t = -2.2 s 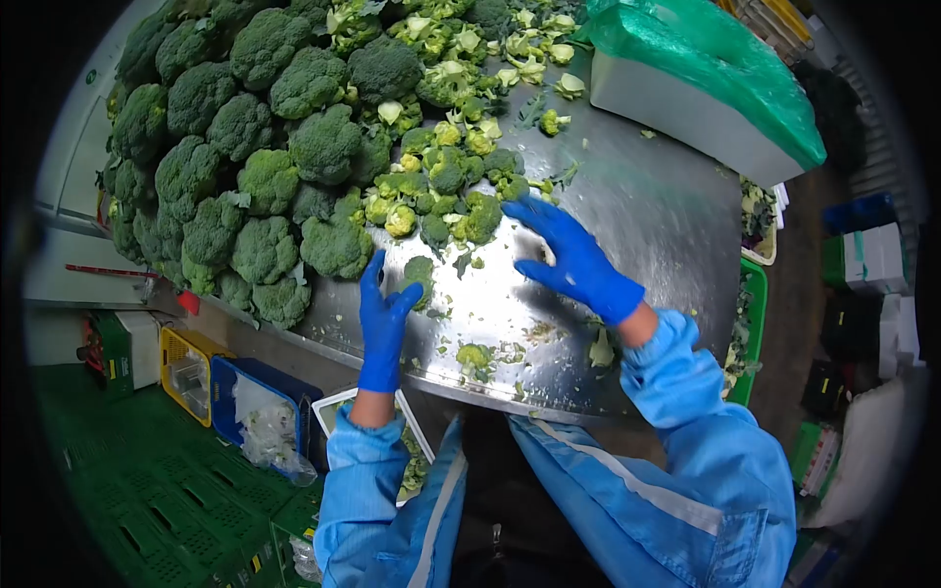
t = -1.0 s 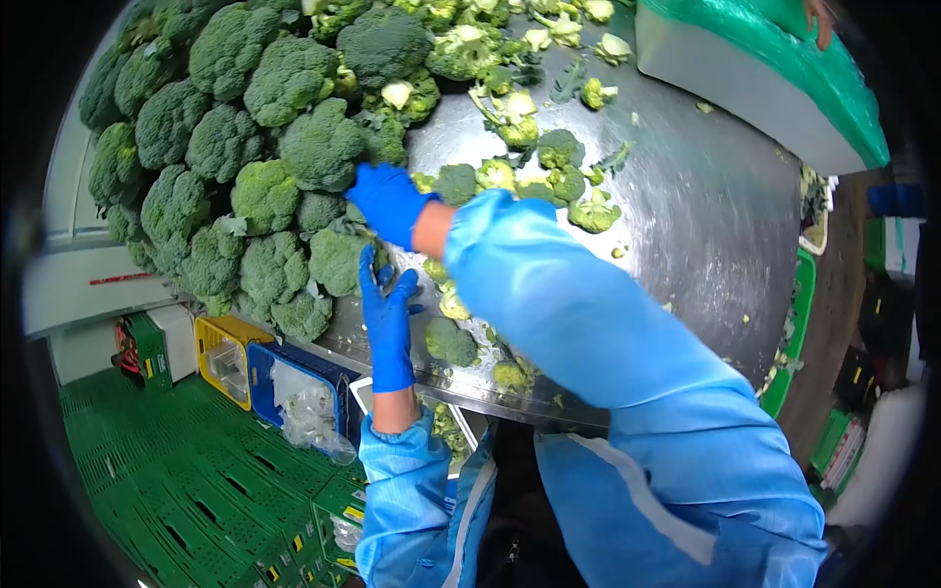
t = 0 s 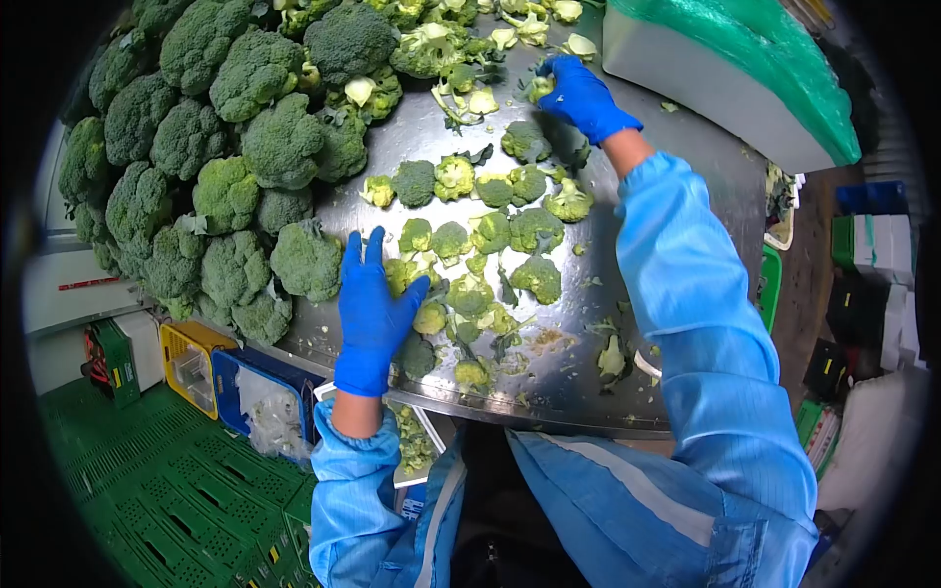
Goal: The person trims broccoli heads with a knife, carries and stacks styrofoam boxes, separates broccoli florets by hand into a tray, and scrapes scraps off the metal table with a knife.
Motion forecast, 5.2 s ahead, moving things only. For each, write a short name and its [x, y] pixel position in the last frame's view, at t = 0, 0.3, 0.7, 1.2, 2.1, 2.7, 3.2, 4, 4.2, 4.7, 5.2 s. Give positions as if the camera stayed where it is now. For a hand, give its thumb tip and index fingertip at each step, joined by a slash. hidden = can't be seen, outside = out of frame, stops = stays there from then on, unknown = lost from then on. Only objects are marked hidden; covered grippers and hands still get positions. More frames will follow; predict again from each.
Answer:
first bunch of broccoli florets: [478, 179] [478, 179] [493, 183] [465, 205] [365, 494] hidden hidden hidden hidden hidden hidden
second bunch of broccoli florets: [478, 250] [478, 250] [478, 250] [478, 250] [478, 250] [478, 250] [461, 310] [428, 377] [363, 483] [356, 508] [372, 493]
left hand: [420, 283]/[378, 230] [432, 221]/[401, 149] [454, 228]/[447, 158] [446, 235]/[430, 174] [367, 506]/[362, 496] [391, 419]/[337, 360] [459, 348]/[446, 264] [415, 388]/[389, 293] [354, 481]/[319, 414] [339, 501]/[330, 481] [344, 481]/[339, 465]
right hand: [540, 102]/[537, 74] [538, 134]/[528, 96] [510, 215]/[472, 149] [500, 271]/[473, 174] [390, 506]/[386, 480] [520, 381]/[519, 309] [488, 340]/[459, 270] [467, 376]/[446, 319] [397, 472]/[367, 434] [358, 512]/[348, 483] [414, 492]/[400, 477]

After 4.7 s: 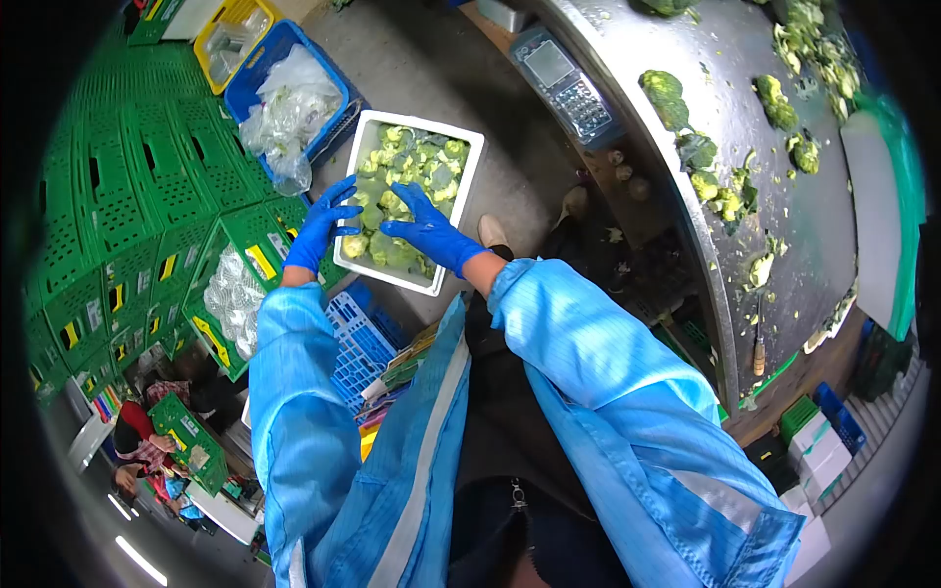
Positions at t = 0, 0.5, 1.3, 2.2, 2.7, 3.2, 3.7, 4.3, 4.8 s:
second bunch of broccoli florets: [376, 228] [414, 223] hidden hidden hidden hidden hidden hidden hidden
third bunch of broccoli florets: [703, 159] [703, 159] [703, 159] [706, 153] [707, 152] [752, 150] [488, 159] [404, 216] hidden
left hand: [352, 209]/[354, 180] [399, 180]/[400, 161] [771, 115]/[799, 78] [683, 141]/[735, 99] [689, 153]/[742, 113] [765, 159]/[778, 113] [487, 183]/[483, 90] [386, 292]/[387, 287] [443, 230]/[442, 226]
right hand: [383, 232]/[396, 187] [545, 239]/[536, 208] [778, 153]/[811, 117] [729, 211]/[770, 151] [721, 196]/[766, 134] [776, 207]/[799, 148] [526, 222]/[552, 93] [457, 272]/[453, 232] [530, 221]/[537, 172]

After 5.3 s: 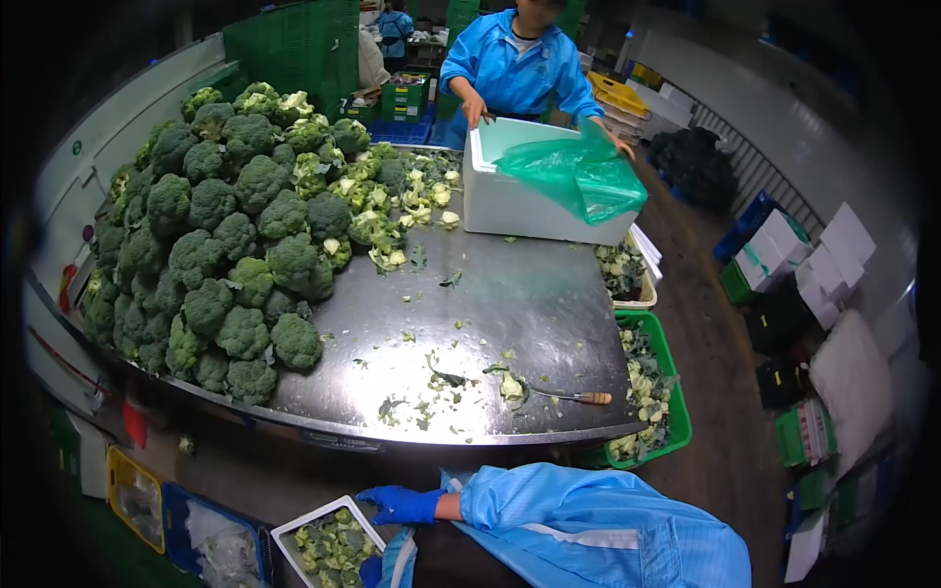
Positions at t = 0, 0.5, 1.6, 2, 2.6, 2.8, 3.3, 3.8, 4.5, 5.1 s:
knife with wooden handle: [576, 395] [576, 395] [576, 395] [576, 395] [576, 395] [576, 395] [576, 395] [568, 394] [508, 378] [405, 328]
broccoli stem and leaf scraps: [463, 387] [463, 387] [463, 387] [463, 387] [463, 387] [463, 387] [463, 387] [463, 387] [476, 376] [505, 343]
left hand: [379, 550]/[378, 549] [380, 557]/[381, 556] [390, 560]/[391, 559] [394, 555]/[395, 555] [387, 542]/[388, 543] [373, 534]/[376, 535] [393, 560]/[396, 560] [375, 519]/[377, 517] [377, 518]/[377, 514] [371, 536]/[374, 535]
right hand: [373, 523]/[355, 499] [374, 529]/[357, 505] [378, 526]/[356, 505] [365, 524]/[344, 514] [368, 502]/[352, 491] [352, 489]/[338, 478] [381, 429]/[382, 420] [571, 394]/[566, 384] [507, 378]/[509, 367] [407, 336]/[408, 330]

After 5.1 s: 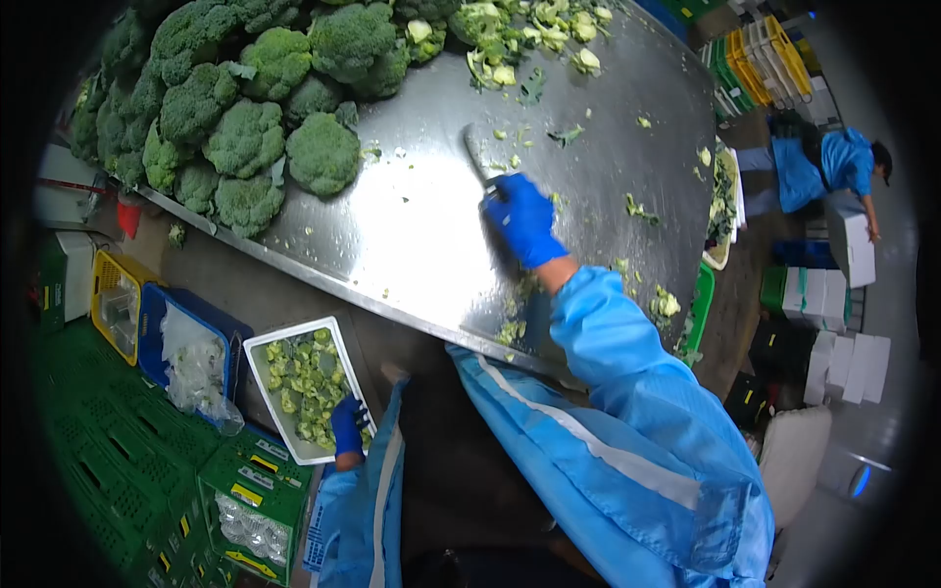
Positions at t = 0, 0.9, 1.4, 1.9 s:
knife with wooden handle: [487, 179] [640, 262] [589, 294] [656, 277]
broccoli stem and leaf scraps: [610, 272] [638, 285] [649, 303] [691, 329]
left hand: [351, 399]/[353, 394] [365, 365]/[365, 358] stops
right hand: [489, 196]/[492, 187] [638, 262]/[640, 258] [585, 303]/[594, 297] [653, 285]/[660, 286]

